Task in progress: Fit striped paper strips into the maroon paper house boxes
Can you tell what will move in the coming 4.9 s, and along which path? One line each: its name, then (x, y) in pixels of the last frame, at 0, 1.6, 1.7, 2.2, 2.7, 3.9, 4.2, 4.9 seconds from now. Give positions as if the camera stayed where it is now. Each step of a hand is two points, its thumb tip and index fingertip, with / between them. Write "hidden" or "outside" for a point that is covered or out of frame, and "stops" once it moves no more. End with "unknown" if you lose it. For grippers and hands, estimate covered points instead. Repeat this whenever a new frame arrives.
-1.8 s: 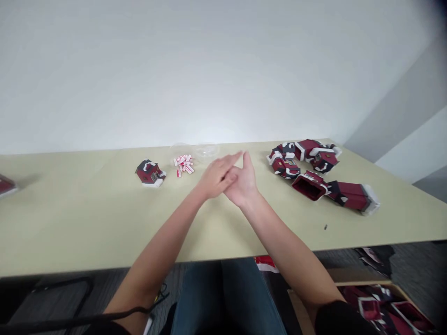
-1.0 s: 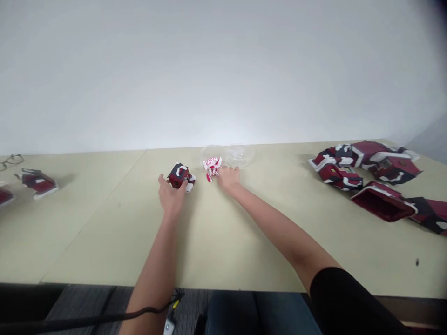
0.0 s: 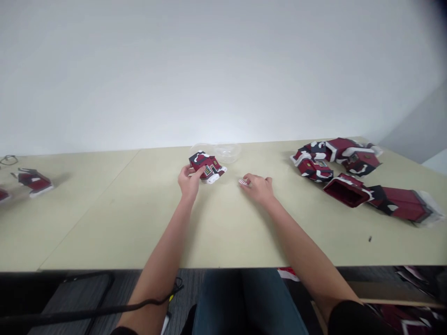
maroon paper house box: (207, 167) (199, 183) (198, 182) (203, 182) (216, 181) (223, 181) stops
red-and-white striped paper strip: (244, 182) (243, 193) (243, 193) (242, 196) (240, 194) (229, 183) stops
left hand: (204, 168)/(195, 166) (212, 181)/(202, 174) (212, 181)/(202, 174) (212, 180)/(202, 174) (216, 181)/(206, 174) (225, 187)/(212, 173) stops
right hand: (243, 184)/(244, 181) (241, 196)/(242, 190) (242, 198)/(241, 190) (246, 202)/(239, 194) (246, 199)/(234, 191) (227, 190)/(228, 180) (226, 190)/(227, 179) (223, 185)/(224, 175)

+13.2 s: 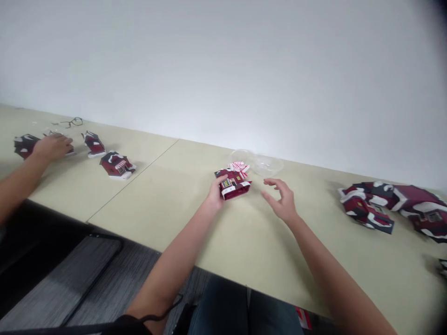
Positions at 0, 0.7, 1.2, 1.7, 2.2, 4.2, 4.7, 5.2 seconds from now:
maroon paper house box: (244, 191) (225, 180) (236, 190) (241, 198) (244, 198) hidden hidden (105, 163)
red-and-white striped paper strip: hidden (257, 180) (258, 191) (257, 188) (248, 191) hidden hidden hidden
right hand: (258, 193)/(261, 183) (252, 186)/(259, 175) (259, 199)/(262, 182) (270, 196)/(267, 179) (266, 196)/(262, 190) (248, 204)/(247, 200) (250, 202)/(251, 197) (316, 190)/(334, 186)

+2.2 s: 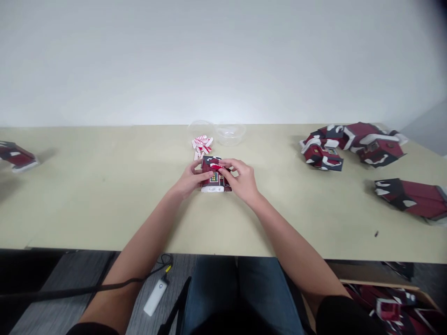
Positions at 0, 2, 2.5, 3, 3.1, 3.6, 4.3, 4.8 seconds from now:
maroon paper house box: (215, 175) hidden hidden (23, 180) stops
maroon paper house box: (322, 156) (322, 156) (322, 156) (322, 156) (322, 156) (301, 160) (218, 169) (194, 166)
red-and-white striped paper strip: (217, 167) hidden hidden hidden hidden (30, 175) stops
right hand: (221, 168)/(217, 163) (211, 181)/(210, 177) (212, 178)/(214, 173) (273, 149)/(289, 142) (296, 155)/(325, 149) (301, 163)/(326, 153) (220, 156)/(231, 156) (206, 146)/(209, 151)

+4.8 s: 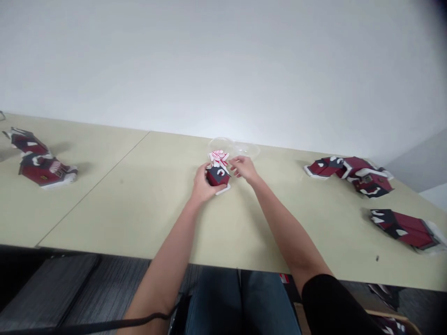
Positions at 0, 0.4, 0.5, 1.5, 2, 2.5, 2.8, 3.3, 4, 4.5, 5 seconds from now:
maroon paper house box: (218, 178) (186, 163) (183, 163) (222, 181) (240, 188) (249, 190) (248, 191) (245, 192) (248, 191) (259, 190) (267, 191)
red-and-white striped paper strip: hidden (211, 167) (209, 168) (250, 183) (244, 190) (243, 187) (242, 189) (241, 189) (242, 187) (244, 190) (250, 192)
left hand: (227, 187)/(212, 165) (183, 161)/(182, 158) (177, 161)/(182, 157) (221, 186)/(223, 178) (236, 196)/(232, 176) (240, 196)/(233, 169) (240, 191)/(232, 170) (239, 191)/(232, 171) (241, 196)/(234, 172) (247, 194)/(236, 171) (244, 195)/(235, 171)
right hand: (229, 160)/(230, 165) (209, 173)/(211, 170) (210, 172)/(210, 170) (253, 184)/(248, 183) (244, 192)/(240, 183) (245, 189)/(240, 188) (247, 190)/(241, 189) (249, 191)/(242, 190) (248, 190)/(238, 187) (247, 191)/(241, 193) (245, 200)/(248, 189)

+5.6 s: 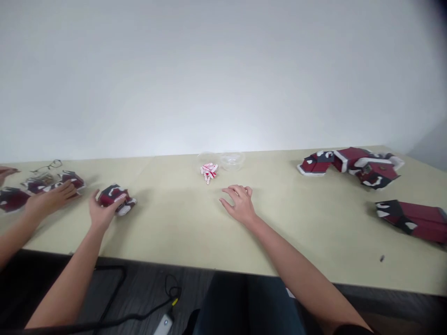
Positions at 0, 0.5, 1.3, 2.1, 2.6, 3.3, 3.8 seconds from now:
maroon paper house box: (117, 199) (64, 193) (64, 193) (64, 193) (64, 193) (64, 193) hidden
red-and-white striped paper strip: (122, 198) (83, 201) (83, 201) hidden hidden hidden hidden
clear plastic tub full of striped strips: hidden hidden (165, 187) (165, 187) (179, 181) (197, 173) (214, 168)
clear plastic tub with a few striped strips: (209, 167) (209, 167) (209, 167) (209, 167) (209, 167) (217, 165) (238, 163)
left hand: (125, 195)/(100, 189) (117, 193)/(85, 189) (208, 256)/(210, 245) (155, 198)/(152, 198) unknown
right hand: (222, 197)/(222, 191) (226, 195)/(226, 191) (237, 192)/(238, 190) (250, 174)/(250, 175) (226, 168)/(228, 165) (230, 164)/(230, 164) (254, 165)/(253, 164)

